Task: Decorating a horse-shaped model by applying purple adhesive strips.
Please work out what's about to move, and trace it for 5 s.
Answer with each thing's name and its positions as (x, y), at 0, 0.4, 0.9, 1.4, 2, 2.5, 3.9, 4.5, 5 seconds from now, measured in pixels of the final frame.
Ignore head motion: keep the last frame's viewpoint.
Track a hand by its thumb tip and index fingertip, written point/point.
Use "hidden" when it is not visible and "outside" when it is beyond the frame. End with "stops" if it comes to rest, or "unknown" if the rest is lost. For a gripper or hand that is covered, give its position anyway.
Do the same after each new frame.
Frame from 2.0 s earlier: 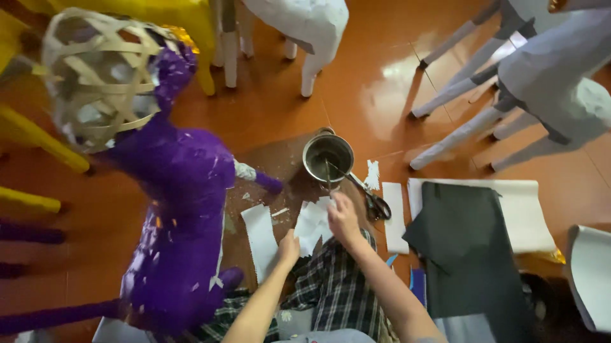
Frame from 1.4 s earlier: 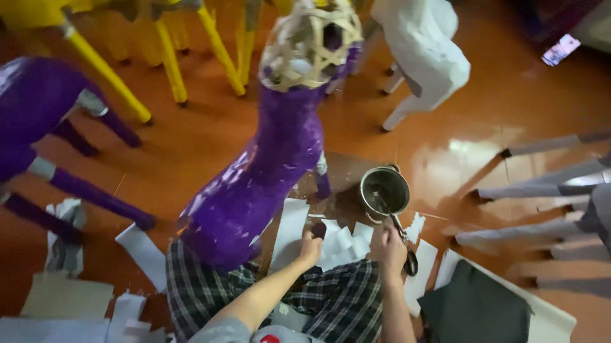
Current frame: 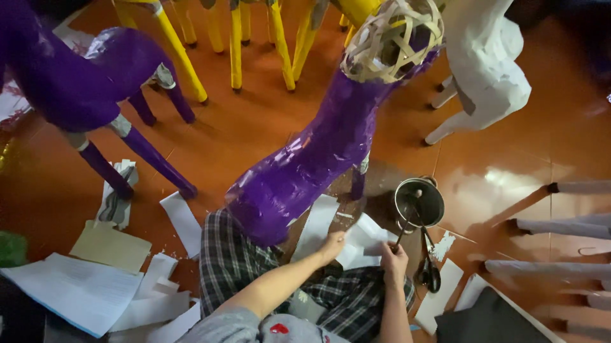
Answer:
thin glue brush: (399, 236) (396, 224) (406, 229) (330, 240) (317, 240) (320, 270) (328, 230) (407, 205) (412, 217)
purple paper strip with white back: (355, 240) (324, 241) (322, 247) (317, 249) (315, 253) (322, 250) (321, 236) (324, 216) (322, 187)
left hand: (346, 239)/(351, 239) (324, 243)/(325, 234) (317, 245)/(318, 234) (312, 237)/(311, 237) (308, 245)/(305, 245) (314, 246)/(319, 252) (303, 260)/(308, 248) (320, 238)/(321, 239) (298, 180)/(301, 176)
right hand: (383, 242)/(383, 244) (386, 240)/(385, 237) (402, 240)/(405, 239) (343, 267)/(344, 255) (328, 277)/(326, 250) (331, 301)/(329, 291) (336, 265)/(331, 244) (396, 227)/(401, 211) (344, 206)/(346, 196)

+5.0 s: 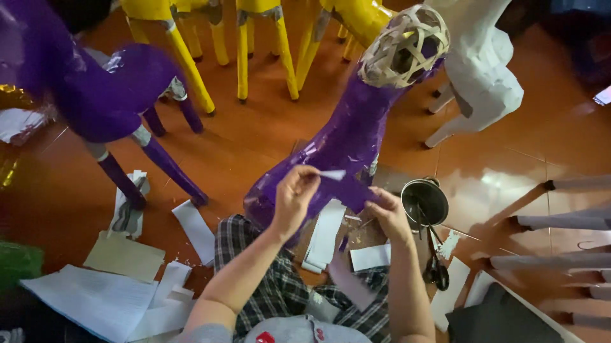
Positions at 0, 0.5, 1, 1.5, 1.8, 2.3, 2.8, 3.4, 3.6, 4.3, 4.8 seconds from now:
purple horse model with woven bamboo head: (348, 138) (348, 138) (348, 138) (348, 138) (348, 138) (339, 146) (315, 184) stops
purple paper strip with white back: (339, 189) (374, 85) (381, 87) (373, 88) (380, 81) (387, 89) hidden hidden hidden hidden hidden
purple paper strip with white back: hidden (313, 256) (313, 256) (313, 256) (313, 256) (313, 256) (313, 256) (316, 256) (318, 253) (324, 254) (326, 238)
left hand: (317, 183)/(321, 178) (327, 61)/(332, 67) (361, 53)/(360, 64) (363, 57)/(361, 57) (354, 59)/(361, 51) (367, 43)/(392, 33) unknown
right hand: (359, 207)/(361, 197) (420, 104)/(417, 105) (409, 94)/(407, 106) (402, 91)/(404, 100) (417, 91)/(414, 102) (420, 84)/(446, 74) (386, 184)/(391, 179) (334, 261)/(335, 256) (314, 262)/(322, 255) (418, 230)/(422, 223) (418, 235)/(420, 227)

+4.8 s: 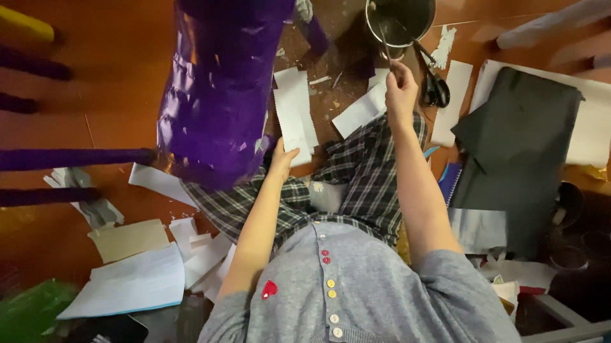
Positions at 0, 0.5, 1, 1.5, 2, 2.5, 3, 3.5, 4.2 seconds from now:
thin glue brush: (387, 50) (389, 58) (287, 118) (299, 174) (326, 160) (284, 117) (317, 116) (372, 55) (396, 55)
purple paper strip with white back: (291, 124) (294, 118) (298, 129) (299, 131) (296, 132) (293, 133) (299, 135) (289, 130) (295, 151)
left hand: (299, 149)/(293, 135) (298, 142)/(287, 132) (302, 149)/(291, 141) (290, 145)/(292, 148) (289, 145)/(288, 148) (294, 144)/(294, 144) (294, 146)/(295, 142) (285, 145)/(288, 138) (295, 167)/(284, 144)
right hand: (391, 74)/(390, 62) (395, 89)/(391, 80) (315, 135)/(303, 120) (332, 193)/(327, 185) (345, 184)/(341, 171) (303, 133)/(292, 117) (335, 133)/(327, 113) (374, 85)/(370, 60) (306, 156)/(313, 158)

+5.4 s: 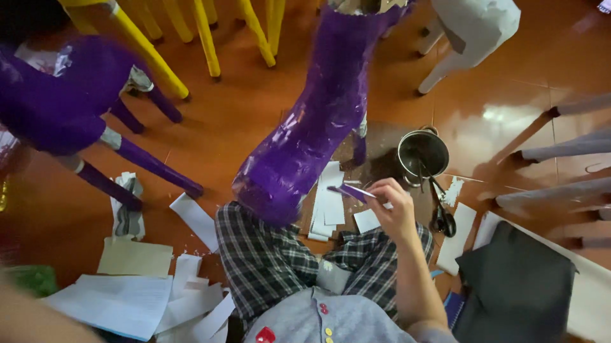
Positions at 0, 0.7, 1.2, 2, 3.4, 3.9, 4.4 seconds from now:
purple paper strip with white back: (358, 193) (327, 103) (353, 15) (350, 34) (355, 29) (348, 39) (371, 29)
left hand: (81, 217)/(58, 175) (301, 82)/(295, 71) outside outside outside/(342, 5) (301, 55)/(326, 25) (212, 170)/(217, 162)
right hand: (364, 195)/(367, 195) (373, 162)/(375, 154) (434, 47)/(432, 76) (392, 47)/(393, 68) (412, 43)/(431, 30) (411, 19)/(411, 17) (376, 138)/(373, 110)

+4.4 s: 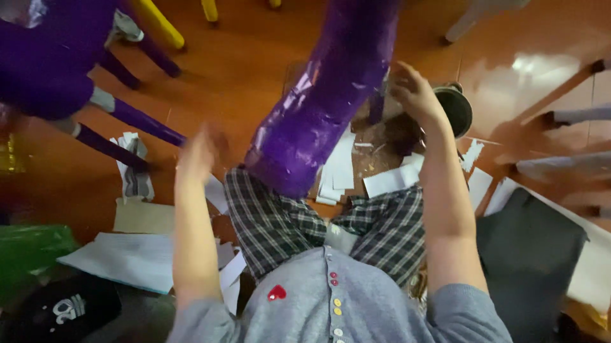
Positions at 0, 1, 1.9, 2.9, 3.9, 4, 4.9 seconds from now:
purple horse model with woven bamboo head: (334, 81) (369, 50) (372, 73) (388, 100) (379, 96) stops
thin glue brush: (444, 141) (444, 141) (444, 141) (444, 141) (431, 138) (428, 141) (374, 201)
left hand: (210, 130)/(215, 121) (322, 186)/(319, 179) (324, 149)/(319, 132) (325, 137)/(316, 122) (344, 182)/(331, 168) (336, 177)/(329, 171) (332, 175)/(328, 175)
right hand: (393, 95)/(392, 59) (382, 92)/(385, 65) (343, 149)/(349, 129) (382, 145)/(376, 131) (431, 151)/(429, 147) (428, 153)/(434, 148) (385, 207)/(382, 204)

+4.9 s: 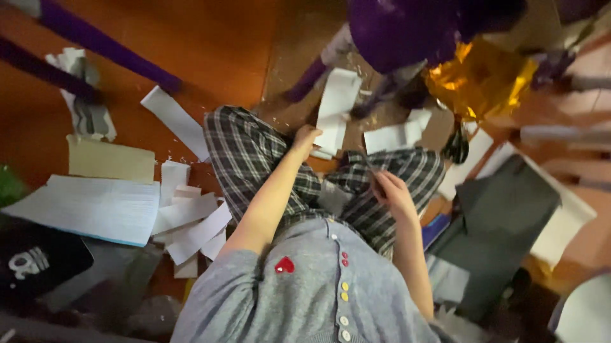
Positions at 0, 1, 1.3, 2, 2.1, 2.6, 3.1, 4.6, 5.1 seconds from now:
thin glue brush: (370, 170) (333, 111) (332, 156) (340, 109) (332, 102) (368, 138) (456, 93) (530, 119) (530, 119)
purple paper strip with white back: (333, 119) (328, 112) (329, 111) (329, 110) (325, 111) (332, 115) (349, 123) hidden hidden
left hand: (323, 130)/(318, 129) (322, 141)/(321, 136) (316, 134)/(316, 136) (317, 131)/(315, 133) (318, 130)/(317, 131) (319, 130)/(319, 133) (333, 110)/(340, 108) outside outside
right hand: (379, 174)/(377, 170) (346, 150)/(342, 128) (350, 184)/(347, 175) (349, 146)/(349, 129) (336, 129)/(338, 118) (362, 163)/(363, 146) (445, 125)/(449, 118) outside outside

